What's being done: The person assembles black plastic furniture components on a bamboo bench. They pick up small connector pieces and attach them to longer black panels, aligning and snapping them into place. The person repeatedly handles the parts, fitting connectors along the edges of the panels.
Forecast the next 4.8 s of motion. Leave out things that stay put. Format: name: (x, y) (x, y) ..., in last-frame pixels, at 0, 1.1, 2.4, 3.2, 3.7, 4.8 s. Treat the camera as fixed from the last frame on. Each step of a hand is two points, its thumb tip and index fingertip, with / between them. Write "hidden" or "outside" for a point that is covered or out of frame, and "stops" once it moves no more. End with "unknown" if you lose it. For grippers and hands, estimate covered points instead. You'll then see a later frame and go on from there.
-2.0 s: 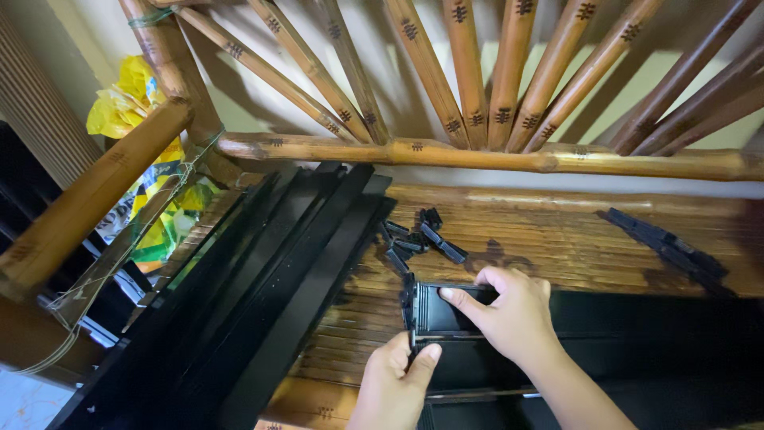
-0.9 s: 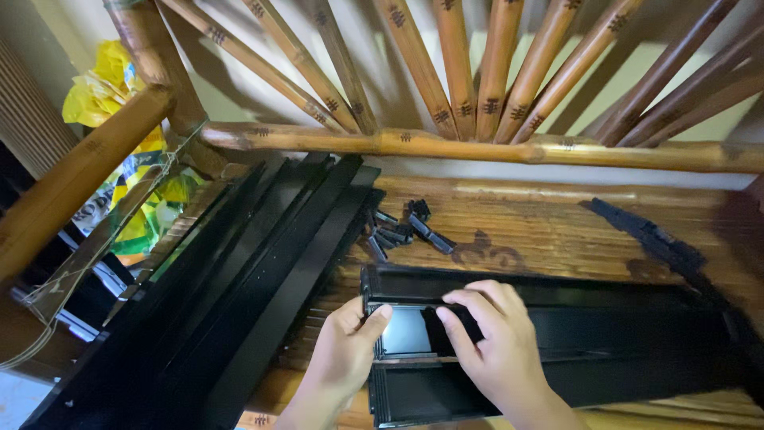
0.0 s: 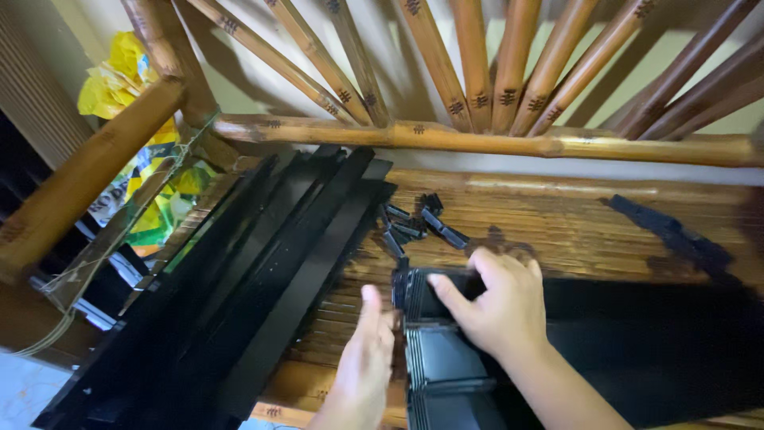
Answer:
black linked slat panel: (591, 352) (586, 357) (539, 310) (546, 330) (551, 331) (540, 348)
left hand: (374, 294)/(426, 303) (405, 315)/(422, 328) (415, 343)/(419, 340) (428, 371)/(421, 380) (425, 385)/(409, 392) (366, 346)/(391, 349)
right hand: (432, 280)/(470, 280) (418, 301)/(455, 298) (459, 429)/(453, 360) (457, 367)/(473, 347) (444, 372)/(459, 357) (462, 332)/(483, 371)

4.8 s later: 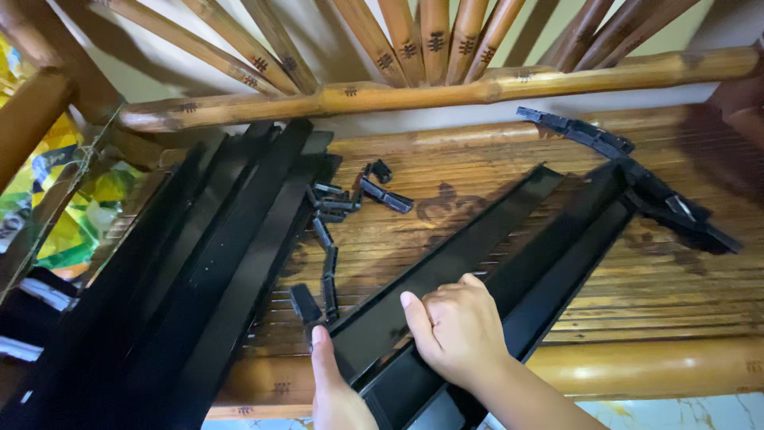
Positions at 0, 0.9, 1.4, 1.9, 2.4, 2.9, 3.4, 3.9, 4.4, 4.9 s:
black linked slat panel: (489, 299) (511, 306) (503, 312) (487, 294) (474, 296) (438, 299) (410, 317) (413, 314) (416, 309) (420, 300)
black plastic connector chain: (633, 171) (633, 171) (633, 171) (633, 171) (633, 171) (633, 171) (633, 171) (633, 171) (716, 182) (762, 167)
left hand: (317, 333)/(348, 330) (330, 327)/(384, 309) (347, 334)/(350, 317) (337, 318)/(336, 325) (301, 301)/(297, 315) (244, 267)/(213, 285) (226, 294)/(194, 303) (228, 301)/(187, 296) (466, 272)/(443, 252) (470, 242)/(439, 248)
right hand: (407, 300)/(434, 334) (414, 287)/(439, 322) (402, 297)/(425, 323) (443, 296)/(459, 293) (420, 313)/(432, 298) (464, 294)/(481, 282) (425, 306)/(446, 292) (633, 229)/(659, 263) (608, 218)/(585, 247) (640, 211)/(609, 219)

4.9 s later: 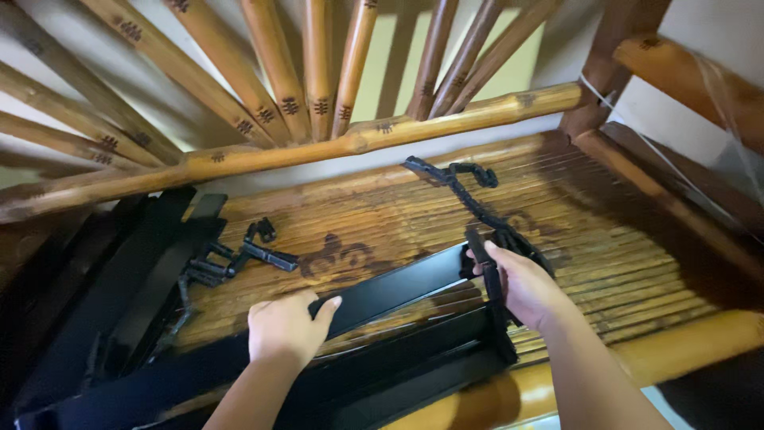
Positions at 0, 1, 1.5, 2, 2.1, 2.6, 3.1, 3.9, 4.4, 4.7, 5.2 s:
black linked slat panel: (292, 376) (342, 378) (344, 386) (338, 387) (338, 387) (338, 388) (335, 390) (282, 370) (248, 367) (249, 379) (262, 393)
black plastic connector chain: (495, 227) (583, 234) (572, 237) (556, 233) (556, 234) (555, 234) (554, 235) (539, 242) (551, 247) (577, 276) (583, 266)
left hand: (339, 302)/(314, 312) (343, 337)/(310, 340) (339, 347)/(307, 339) (338, 351)/(306, 343) (338, 351)/(308, 344) (340, 353)/(310, 344) (330, 347)/(307, 342) (341, 313)/(313, 316) (357, 320)/(332, 303) (427, 308)/(389, 308) (425, 294)/(386, 302)
right hand: (491, 244)/(471, 254) (500, 249)/(495, 262) (487, 255)/(489, 266) (491, 249)/(490, 262) (488, 251)/(480, 257) (489, 253)/(488, 278) (491, 279)/(486, 282) (487, 276)/(477, 296) (464, 284)/(448, 303) (489, 284)/(462, 290) (471, 289)/(469, 291)

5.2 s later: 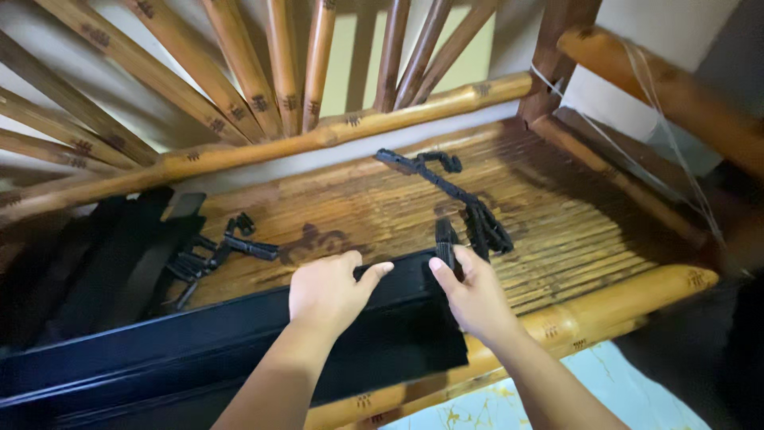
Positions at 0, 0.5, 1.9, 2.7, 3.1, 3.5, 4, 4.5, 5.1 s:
black linked slat panel: (245, 364) (250, 367) (244, 383) (256, 386) (260, 391) (264, 390) (273, 389) (272, 383) (273, 380)
left hand: (389, 268)/(356, 279) (388, 273)/(355, 284) (382, 286)/(351, 292) (385, 297)/(353, 306) (383, 294)/(352, 309) (397, 304)/(362, 314) (402, 300)/(375, 331) (402, 293)/(378, 326) (405, 294)/(382, 328)
right hand: (434, 265)/(433, 267) (429, 275)/(431, 276) (445, 284)/(429, 283) (435, 290)/(428, 302) (435, 285)/(426, 288) (456, 241)/(426, 288) (462, 251)/(426, 311) (477, 253)/(445, 305) (453, 242)/(419, 299)

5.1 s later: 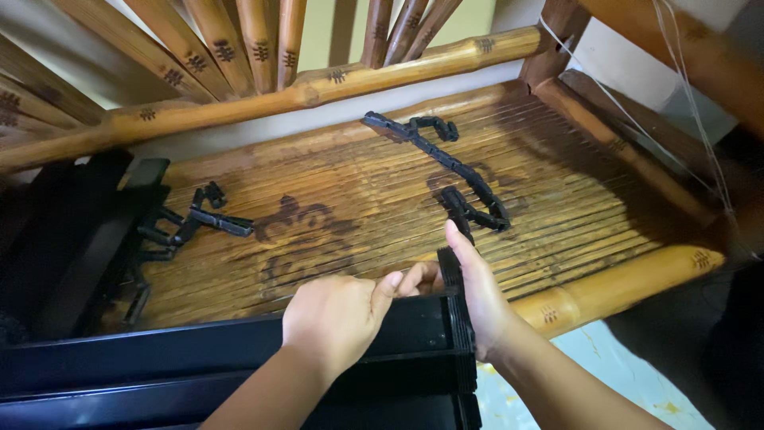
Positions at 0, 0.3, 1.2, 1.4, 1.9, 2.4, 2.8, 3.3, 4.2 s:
black linked slat panel: (239, 385) (217, 388) (298, 369) (306, 364) (329, 411) (328, 422) (322, 405) (327, 404) (331, 415)
black plastic connector chain: (159, 239) (159, 239) (159, 239) (159, 239) (159, 239) (154, 297) (172, 277) (162, 284) (153, 235)
black plastic connector chain: (477, 191) (460, 189) (442, 185) (450, 186) (453, 196) (458, 194) (462, 200) (458, 185) (403, 193)
left hand: (396, 279)/(368, 316) (398, 277)/(372, 313) (310, 426)/(320, 371) (323, 418)/(330, 371) outside/(358, 406) outside (62, 332)/(56, 341) (32, 347)/(55, 353) (91, 269)/(93, 256)
right hand: (452, 220)/(412, 286) (437, 240)/(434, 278) (458, 245)/(465, 258) (461, 245)/(461, 244) (470, 248)/(485, 241) (478, 256)/(487, 255) (499, 241)/(513, 250) (506, 241)/(521, 249) (405, 227)/(446, 194)

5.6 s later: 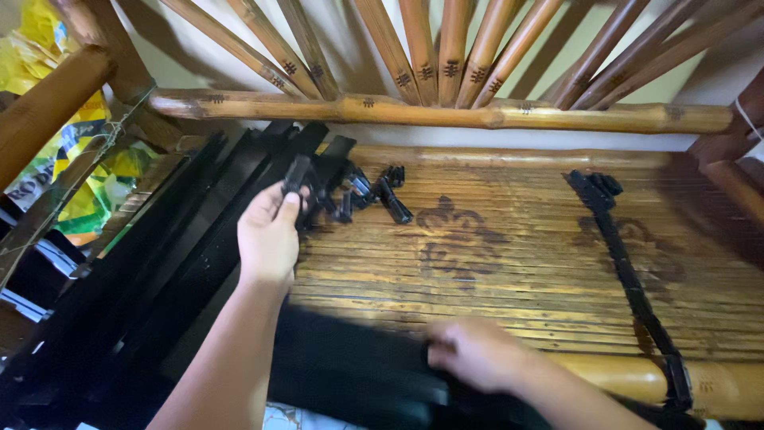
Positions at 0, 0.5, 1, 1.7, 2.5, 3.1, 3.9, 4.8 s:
black linked slat panel: (460, 388) (467, 339) (458, 331) (456, 330) (452, 320) (431, 322) (429, 322) (441, 331)
black plastic connector chain: (334, 201) (342, 216) (334, 211) stops
black plastic connector chain: (621, 257) (621, 257) (621, 257) (621, 257) (621, 257) (621, 257) (677, 298) (687, 293)
left hand: (296, 198)/(299, 184) (298, 225)/(289, 205) (400, 392)/(406, 362) (421, 348)/(426, 334) (422, 335)/(410, 272) (418, 351)/(408, 273) (435, 356)/(443, 315) (444, 366)/(450, 328)
right hand: (435, 362)/(424, 340) (419, 286)/(413, 279) (415, 282)/(415, 273) (414, 310)/(402, 290) (433, 292)/(429, 282) (500, 285)/(505, 263) (682, 334)/(682, 342) (694, 358)/(716, 362)

